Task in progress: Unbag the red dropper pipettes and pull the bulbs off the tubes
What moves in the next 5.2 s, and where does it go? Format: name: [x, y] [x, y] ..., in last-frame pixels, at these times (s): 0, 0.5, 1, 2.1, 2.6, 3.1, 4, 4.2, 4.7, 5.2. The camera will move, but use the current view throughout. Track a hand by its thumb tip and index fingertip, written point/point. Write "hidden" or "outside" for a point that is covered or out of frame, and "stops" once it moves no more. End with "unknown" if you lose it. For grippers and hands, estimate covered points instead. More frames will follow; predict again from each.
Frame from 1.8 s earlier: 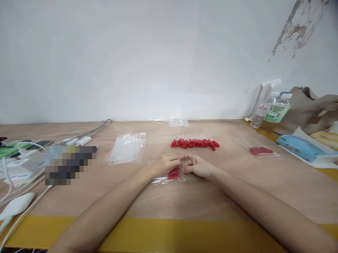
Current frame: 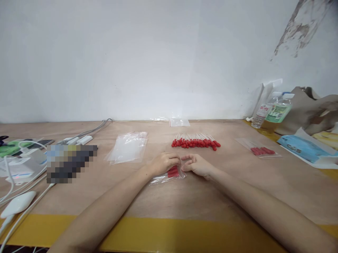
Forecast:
clear zip bag: [169, 174] [168, 173] [168, 172] [166, 166] [167, 167] [167, 167] [167, 166] [166, 165] stops
bunch of red dropper pipettes: hidden hidden hidden hidden hidden [170, 164] [187, 148] [189, 129] [169, 140] [168, 140]
left hand: [179, 164]/[180, 166] [174, 158]/[177, 162] [174, 162]/[176, 166] [165, 172]/[167, 153] [165, 172]/[168, 158] [164, 171]/[167, 158] [163, 171]/[166, 157] [162, 170]/[164, 157] stops
right hand: [182, 170]/[181, 159] [181, 164]/[180, 162] [181, 163]/[179, 169] [172, 165]/[174, 160] [173, 168]/[170, 165] [178, 167]/[173, 165] [192, 144]/[187, 142] [194, 126]/[192, 124] [167, 144]/[166, 142] [169, 141]/[168, 140]

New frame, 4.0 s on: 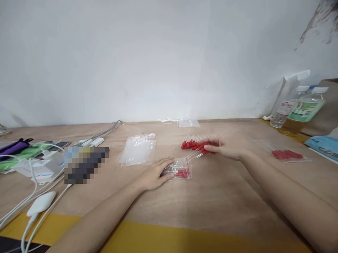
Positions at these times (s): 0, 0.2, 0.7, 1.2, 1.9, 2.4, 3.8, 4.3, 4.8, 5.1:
clear zip bag: [177, 169] [177, 168] [177, 166] [176, 165] [176, 169] [176, 170] [163, 176] [145, 153] stops
bunch of red dropper pipettes: [199, 151] [202, 130] [179, 141] [178, 142] [179, 142] [179, 142] hidden hidden hidden hidden
bunch of red dropper pipettes: [178, 173] [178, 173] [178, 173] [178, 173] [178, 173] [181, 171] [181, 141] [183, 142] hidden hidden
left hand: [174, 175]/[176, 160] [173, 174]/[174, 159] [172, 174]/[174, 160] [171, 175]/[173, 160] [176, 177]/[181, 163] [176, 181]/[180, 164] [164, 168]/[163, 168] [136, 146]/[137, 146] [151, 153]/[151, 146] [146, 148]/[146, 144]
right hand: [204, 147]/[199, 144] [206, 127]/[204, 124] [177, 145]/[175, 144] [179, 142]/[178, 141] [186, 181]/[183, 177] [191, 172]/[189, 172] [180, 139]/[177, 138] [195, 140]/[193, 139] [257, 151]/[260, 151] [271, 150]/[266, 147]

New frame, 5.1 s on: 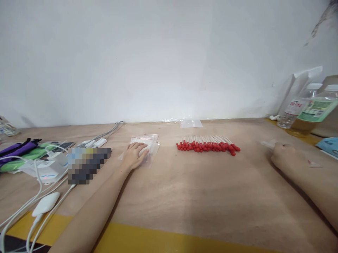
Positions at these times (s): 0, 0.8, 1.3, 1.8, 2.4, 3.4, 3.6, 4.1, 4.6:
clear zip bag: [290, 153] [187, 183] [188, 177] [186, 183] [186, 183] [184, 183] [189, 182] [194, 175] [192, 174]
left hand: [147, 150]/[148, 146] [182, 182]/[185, 167] [185, 175]/[185, 166] [192, 171]/[205, 170] [193, 172]/[199, 175] [189, 168]/[196, 171] [194, 182]/[197, 166] [193, 187]/[195, 161] [193, 187]/[193, 162]
right hand: [279, 153]/[273, 148] [193, 164]/[195, 162] [197, 176]/[196, 165] [192, 177]/[194, 171] [195, 175]/[195, 166] [198, 175]/[198, 168] [199, 175]/[198, 174] [198, 181]/[197, 172] [195, 176]/[198, 172]

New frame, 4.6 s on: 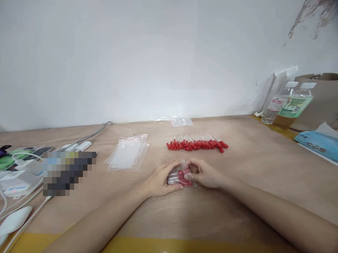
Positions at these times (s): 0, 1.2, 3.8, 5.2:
clear zip bag: [181, 176] [178, 173] [173, 172] [174, 172]
bunch of red dropper pipettes: [180, 174] [183, 170] [166, 142] [168, 143]
left hand: [182, 188]/[182, 163] [179, 185]/[178, 162] [169, 140]/[165, 143] [175, 181]/[181, 167]
right hand: [184, 177]/[187, 172] [188, 175]/[183, 171] [199, 160]/[196, 160] [189, 186]/[183, 180]

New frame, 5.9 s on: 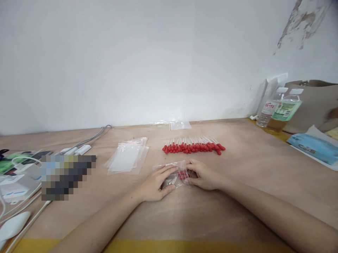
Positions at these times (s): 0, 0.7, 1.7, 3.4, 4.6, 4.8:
clear zip bag: [174, 175] [170, 176] [162, 185] hidden [131, 155] [131, 155]
bunch of red dropper pipettes: [181, 176] [186, 169] [215, 145] [220, 145] stops
left hand: [174, 187]/[179, 169] [167, 189]/[171, 171] [170, 182]/[177, 171] unknown
right hand: [187, 180]/[184, 177] [190, 168]/[189, 165] [215, 144]/[212, 144] [181, 191]/[172, 179] [191, 174]/[184, 165] [192, 168]/[188, 154]

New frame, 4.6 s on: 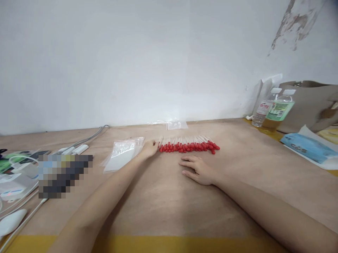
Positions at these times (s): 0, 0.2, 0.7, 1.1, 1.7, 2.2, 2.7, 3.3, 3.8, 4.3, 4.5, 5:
red dropper bulb: [160, 148] [158, 148] [168, 165] [169, 165] [170, 170] [170, 172] [159, 162] [149, 159] [149, 160] hidden hidden hidden
clear dropper tube: [162, 141] [163, 142] [177, 165] [176, 165] [177, 170] [177, 172] [183, 161] [178, 160] [179, 162] [179, 162] [179, 162] hidden
red dropper pipette: hidden hidden [161, 147] [161, 147] [161, 147] [161, 147] [161, 147] [161, 147] [161, 147] [164, 146] [165, 145] [171, 164]
left hand: [158, 142]/[157, 148] [159, 148]/[158, 151] [170, 166]/[167, 167] [173, 166]/[174, 167] [173, 170]/[170, 175] [172, 172]/[169, 177] [160, 162]/[159, 169] [153, 158]/[153, 155] [155, 158]/[154, 154] [171, 144]/[166, 147] [167, 141]/[166, 145] [164, 165]/[164, 164]
right hand: [184, 173]/[179, 164] [185, 167]/[182, 153] [180, 168]/[177, 158] [178, 166]/[179, 169] [180, 170]/[181, 173] [181, 172]/[180, 173] [190, 165]/[185, 162] [180, 160]/[179, 163] [174, 172]/[174, 160] [181, 169]/[181, 159] [181, 167]/[181, 159] [179, 171]/[176, 158]

